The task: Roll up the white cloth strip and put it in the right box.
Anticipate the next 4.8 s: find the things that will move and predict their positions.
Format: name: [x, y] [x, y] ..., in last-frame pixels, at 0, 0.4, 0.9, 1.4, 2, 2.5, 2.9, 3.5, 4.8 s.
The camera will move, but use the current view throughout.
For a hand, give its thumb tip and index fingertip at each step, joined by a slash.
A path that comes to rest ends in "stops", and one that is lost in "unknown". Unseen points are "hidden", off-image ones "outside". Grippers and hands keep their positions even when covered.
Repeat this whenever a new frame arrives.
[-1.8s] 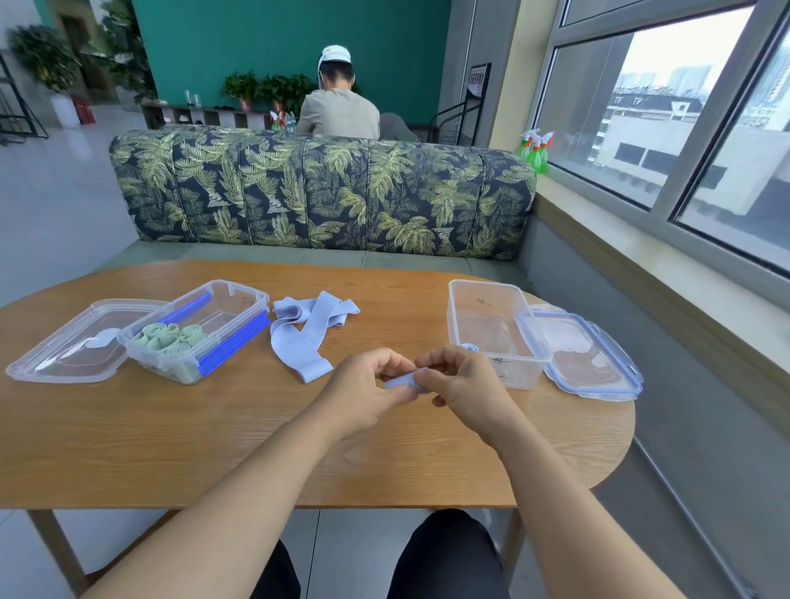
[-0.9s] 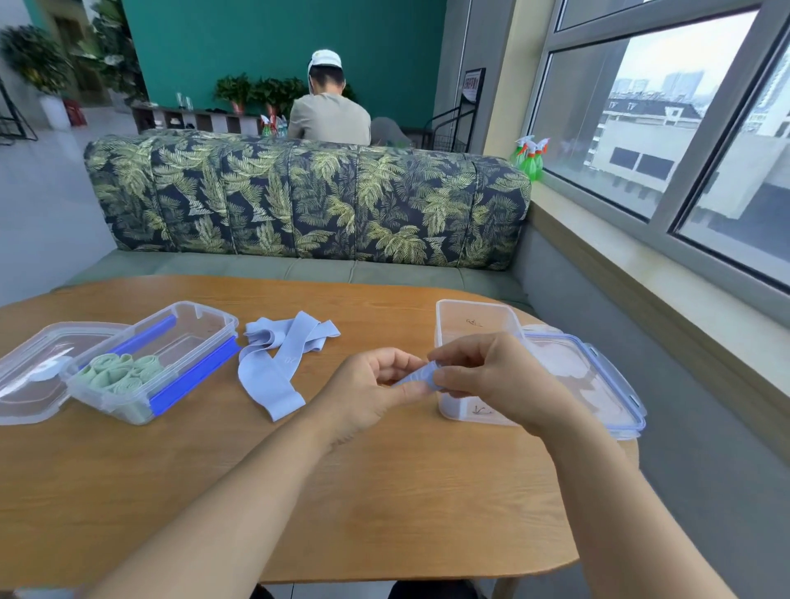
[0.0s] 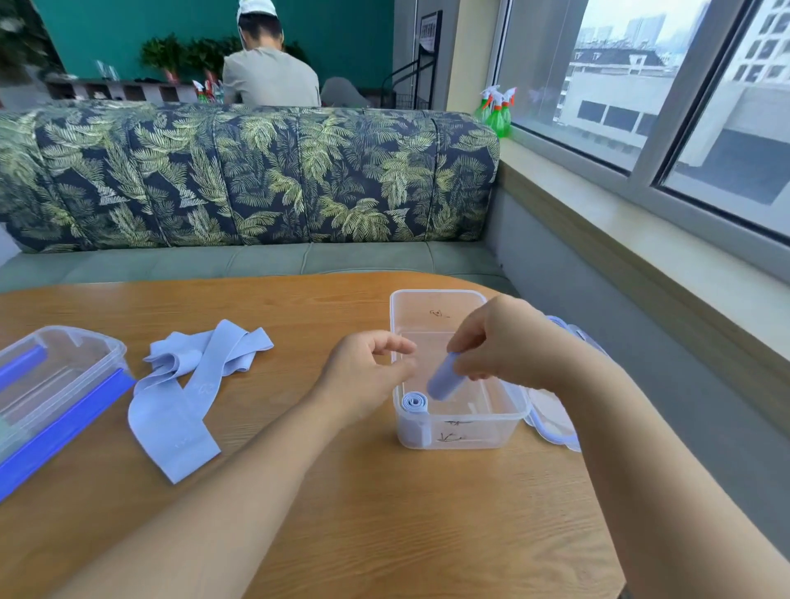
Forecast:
rolled pale blue-white cloth strip: [447, 377] [450, 416] [440, 425] stops
left hand: [413, 360]/[415, 351] [426, 387]/[411, 375] [428, 396]/[417, 394] [438, 401]/[418, 382] [443, 403]/[421, 380] [427, 397]/[423, 379] [428, 398]/[421, 376] [441, 401]/[431, 394] [422, 399]/[420, 372]
right hand: [460, 363]/[451, 358] [453, 402]/[450, 399] [435, 409]/[445, 392] [432, 412]/[439, 396] [447, 405]/[444, 404] [446, 406]/[450, 406] [454, 405]/[450, 404] stops

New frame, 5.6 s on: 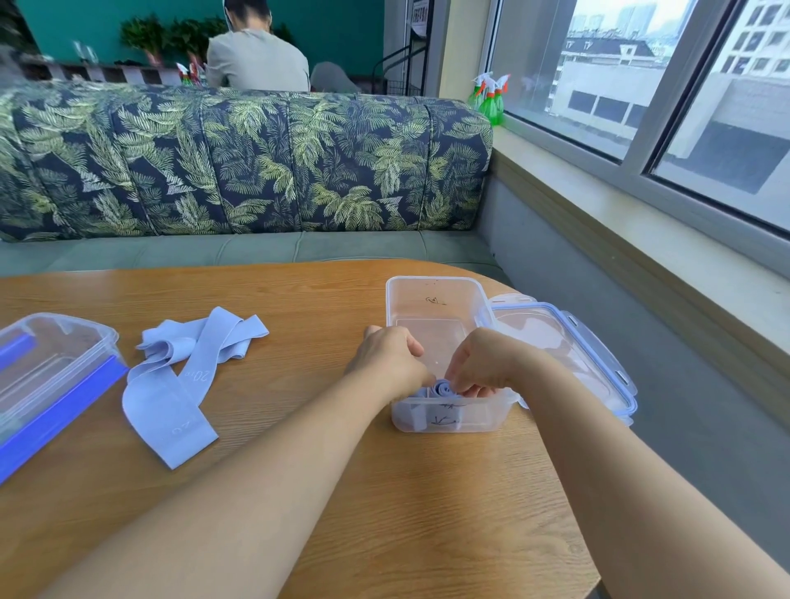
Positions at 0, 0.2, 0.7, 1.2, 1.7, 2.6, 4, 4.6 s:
pale blue-white cloth strip: [156, 398] [156, 398] [156, 398] [156, 398] [156, 398] [156, 398] [172, 462] [227, 443]
left hand: [434, 374]/[420, 348] [431, 378]/[419, 356] [429, 384]/[419, 367] [435, 394]/[422, 367] [434, 380]/[416, 357] [256, 435]/[254, 409] [161, 536]/[117, 438] [238, 540]/[246, 507]
right hand: [462, 386]/[453, 384] [461, 390]/[451, 387] [452, 396]/[449, 395] [454, 397]/[448, 393] [455, 391]/[453, 391] [345, 351]/[344, 365] [176, 427]/[184, 383] [195, 342]/[189, 304]

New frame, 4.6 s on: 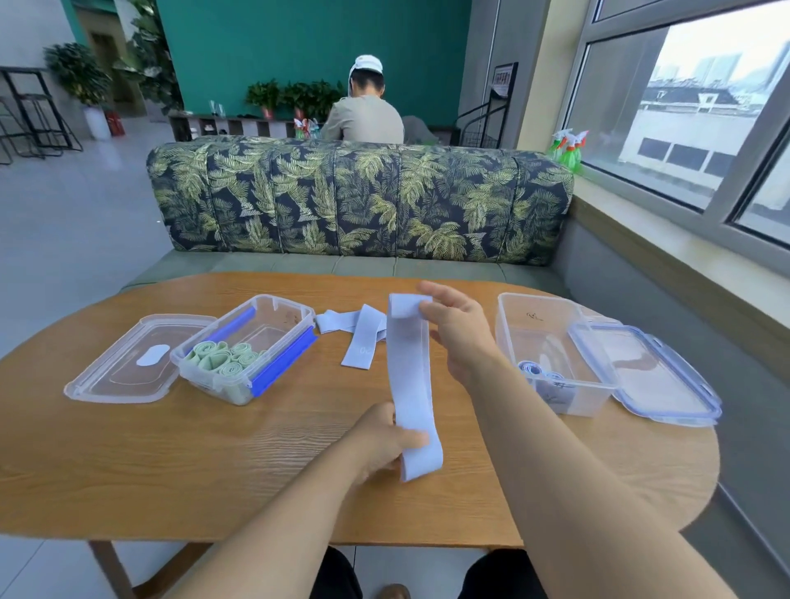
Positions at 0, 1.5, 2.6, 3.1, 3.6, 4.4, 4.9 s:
pale blue-white cloth strip: [411, 383] [416, 398] [422, 423] stops
left hand: [429, 439]/[427, 424] [421, 478]/[413, 466] [428, 492]/[413, 498] [420, 487]/[405, 504] [418, 488]/[426, 494] [433, 484]/[435, 483] [429, 474]/[424, 477]
right hand: [417, 308]/[413, 285] [432, 481]/[425, 466] [441, 493]/[463, 496] [445, 495]/[470, 502] [442, 496]/[459, 491] [441, 497]/[440, 491] [444, 490]/[445, 496]

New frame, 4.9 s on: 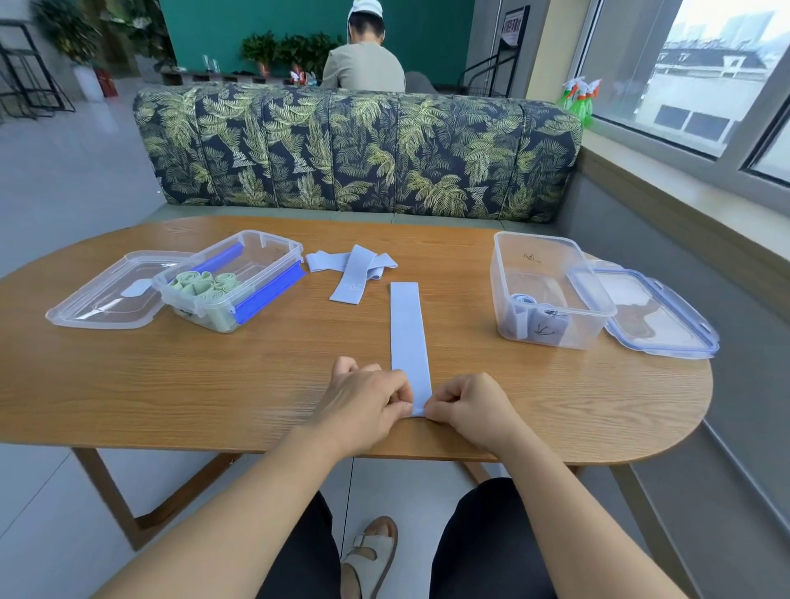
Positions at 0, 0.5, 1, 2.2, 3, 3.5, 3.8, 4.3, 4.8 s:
left hand: [412, 393]/[408, 397] [412, 402]/[410, 402] [405, 401]/[406, 411] [404, 402]/[412, 399] [402, 393]/[411, 380] [395, 385]/[404, 380] [397, 386]/[404, 370] [399, 376]/[403, 372] [396, 374]/[402, 363]
right hand: [427, 410]/[428, 414] [426, 409]/[433, 410] [425, 409]/[425, 407] [427, 403]/[431, 410] [429, 393]/[426, 391] [430, 384]/[426, 379] [431, 381]/[426, 379] [430, 383]/[425, 372] [432, 368]/[426, 364]

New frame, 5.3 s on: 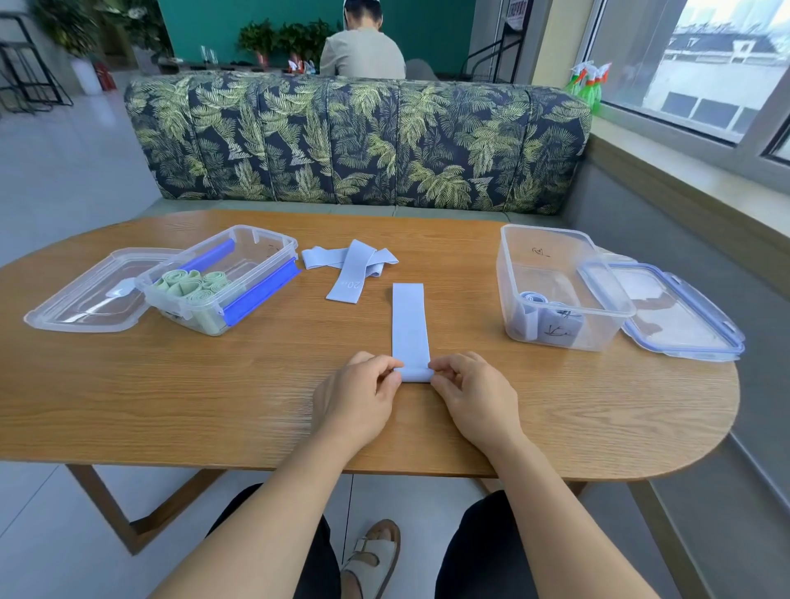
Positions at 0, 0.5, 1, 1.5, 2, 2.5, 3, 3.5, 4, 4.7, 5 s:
pale blue-white cloth strip: [411, 336] [410, 333] [414, 379] [418, 387] [417, 383] [419, 377] [418, 375] [418, 371] [418, 366] [418, 359] [418, 357]
left hand: [395, 366]/[399, 357] [394, 366]/[399, 353] [395, 420]/[403, 406] [399, 426]/[402, 410] [402, 419]/[412, 408] [401, 409]/[406, 384] [397, 405]/[406, 394] [399, 399]/[412, 390] [401, 400]/[411, 381] [402, 391]/[410, 374] [402, 384]/[410, 375]
right hand: [434, 372]/[428, 362] [431, 366]/[428, 357] [440, 417]/[434, 410] [442, 430]/[435, 422] [444, 419]/[434, 413] [441, 413]/[433, 403] [436, 415]/[433, 398] [438, 402]/[434, 385] [438, 396]/[430, 387] [440, 384]/[431, 377] [437, 389]/[437, 373]

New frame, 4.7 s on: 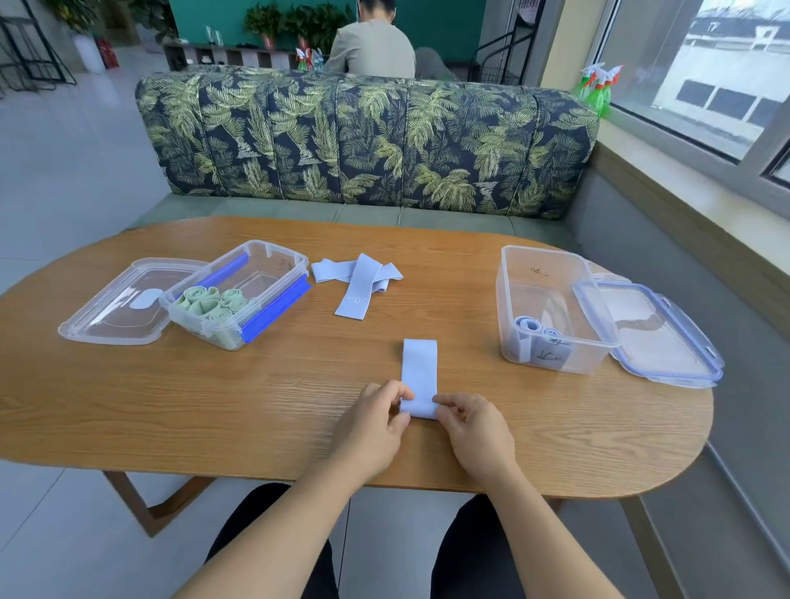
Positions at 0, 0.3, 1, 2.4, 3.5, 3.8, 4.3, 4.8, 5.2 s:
pale blue-white cloth strip: [420, 380] [419, 378] [419, 373] [418, 367] [418, 358] [417, 356] [421, 389] [428, 412] [429, 407]
left hand: [404, 410]/[412, 394] [404, 403]/[411, 395] [406, 393]/[408, 385] [406, 382]/[410, 371] [403, 362]/[402, 359] [404, 354]/[407, 367] [407, 386]/[411, 398] [418, 410]/[414, 404] [418, 404]/[416, 396]
right hand: [439, 405]/[431, 397] [436, 409]/[436, 394] [437, 390]/[437, 399] [434, 380]/[442, 395] [433, 360]/[440, 377] [432, 358]/[435, 369] [436, 394]/[443, 412] [444, 417]/[452, 434] [453, 408]/[454, 427]

